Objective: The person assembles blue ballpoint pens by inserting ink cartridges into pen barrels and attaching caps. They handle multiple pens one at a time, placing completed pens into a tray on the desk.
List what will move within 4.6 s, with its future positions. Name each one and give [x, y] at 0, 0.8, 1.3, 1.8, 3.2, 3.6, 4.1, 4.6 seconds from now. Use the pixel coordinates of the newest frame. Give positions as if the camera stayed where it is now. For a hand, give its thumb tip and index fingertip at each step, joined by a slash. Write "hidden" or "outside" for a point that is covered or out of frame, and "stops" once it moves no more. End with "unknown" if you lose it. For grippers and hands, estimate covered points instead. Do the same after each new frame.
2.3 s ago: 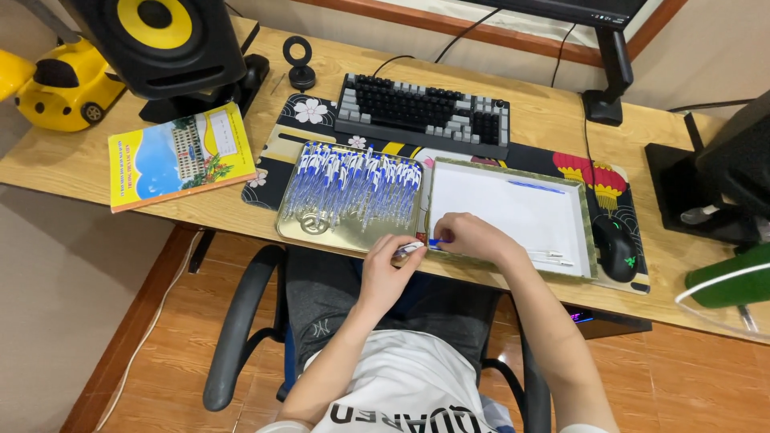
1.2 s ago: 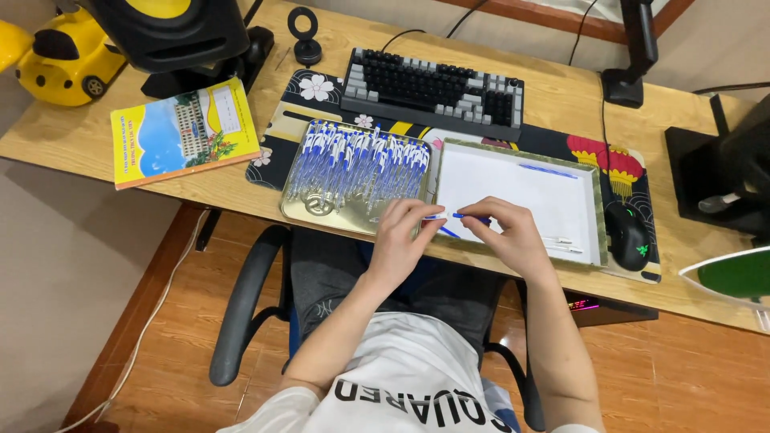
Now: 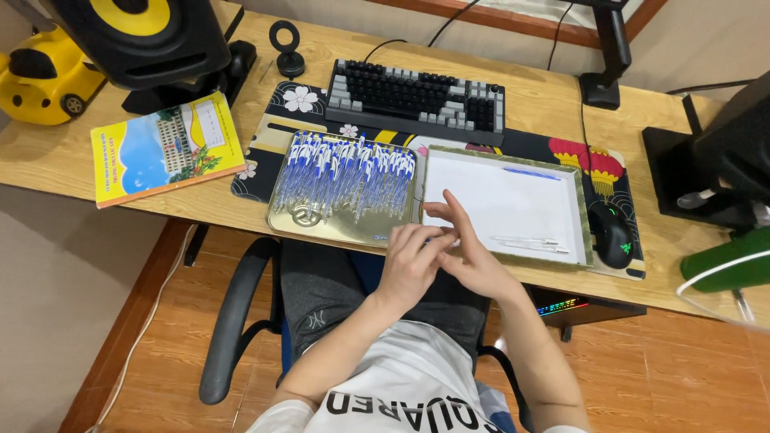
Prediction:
black computer mouse: [610, 235] [606, 218] [611, 215] [609, 214] [614, 229] [614, 229] [603, 217] [603, 218]
blue and white ballpoint pen: hidden [375, 235] [362, 215] hidden hidden hidden hidden hidden
left hand: [447, 248]/[454, 238] [379, 236]/[387, 223] [365, 222]/[367, 199] [339, 151]/[327, 139] [407, 203]/[411, 193] [422, 245]/[431, 222] [418, 246]/[428, 224] [473, 227]/[471, 217]
right hand: [435, 254]/[444, 193] [599, 218]/[614, 202] [605, 213]/[629, 200] [606, 213]/[626, 205] [546, 228]/[542, 224] [510, 250]/[509, 236] [597, 218]/[621, 200] [593, 219]/[619, 209]

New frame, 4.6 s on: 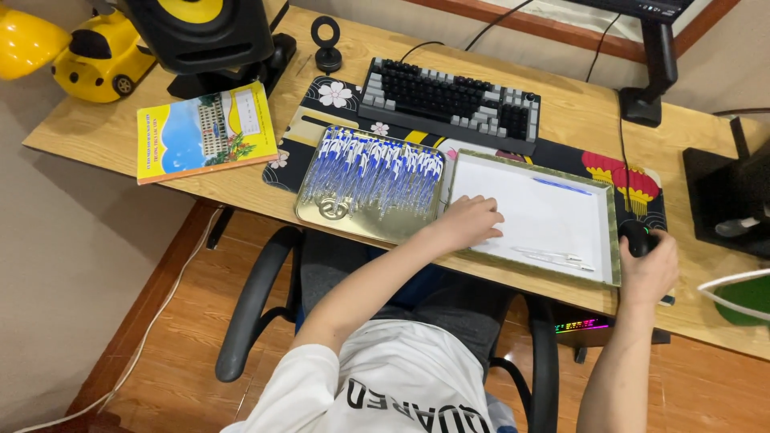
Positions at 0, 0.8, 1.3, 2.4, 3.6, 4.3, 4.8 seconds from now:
black computer mouse: [635, 239] [637, 241] [636, 256] stops
blue and white ballpoint pen: hidden hidden hidden hidden [502, 245] [499, 251] [516, 277]
ballpoint pen with clear barrel: hidden hidden hidden hidden hidden [445, 258] [452, 237]
blue pen plunger: hidden hidden hidden hidden hidden [464, 255] [423, 217]
left hand: [499, 236]/[497, 227] [475, 244]/[479, 237] [422, 240]/[422, 231] [367, 191]/[368, 174] [362, 201]/[366, 178] [453, 262]/[458, 246] [433, 227]/[430, 216]
right hand: [624, 239]/[652, 231] [653, 234]/[649, 229] [493, 253]/[495, 255] [458, 233]/[459, 230] [500, 227]/[516, 196] [478, 248]/[477, 214] [481, 253]/[486, 257]

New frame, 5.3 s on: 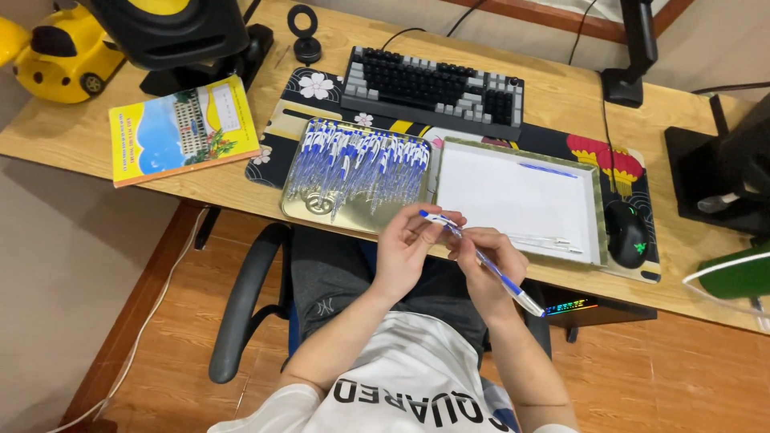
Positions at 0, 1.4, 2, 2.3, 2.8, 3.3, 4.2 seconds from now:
blue and white ballpoint pen: [502, 278] [540, 247] [467, 229] [469, 234] [478, 234] [501, 228] [550, 245]
ballpoint pen with clear barrel: [455, 230] [431, 228] [392, 213] [383, 210] [442, 202] [467, 183] [532, 227]
blue pen plunger: [426, 214] [501, 211] [447, 221] [444, 225] stops
blue ink cartridge: hidden hidden hidden hidden [440, 202] [462, 196] [460, 202]
left hand: [441, 223]/[443, 207] [434, 228]/[440, 216] [401, 214]/[401, 198] [391, 211]/[391, 194] [406, 198]/[409, 189] [446, 227]/[454, 225] [442, 234]/[448, 233]
right hand: [461, 236]/[464, 240] [507, 209]/[501, 205] [439, 216]/[435, 211] [438, 222]/[433, 217] [439, 207]/[435, 203] [464, 193]/[466, 188] [527, 233]/[524, 224]

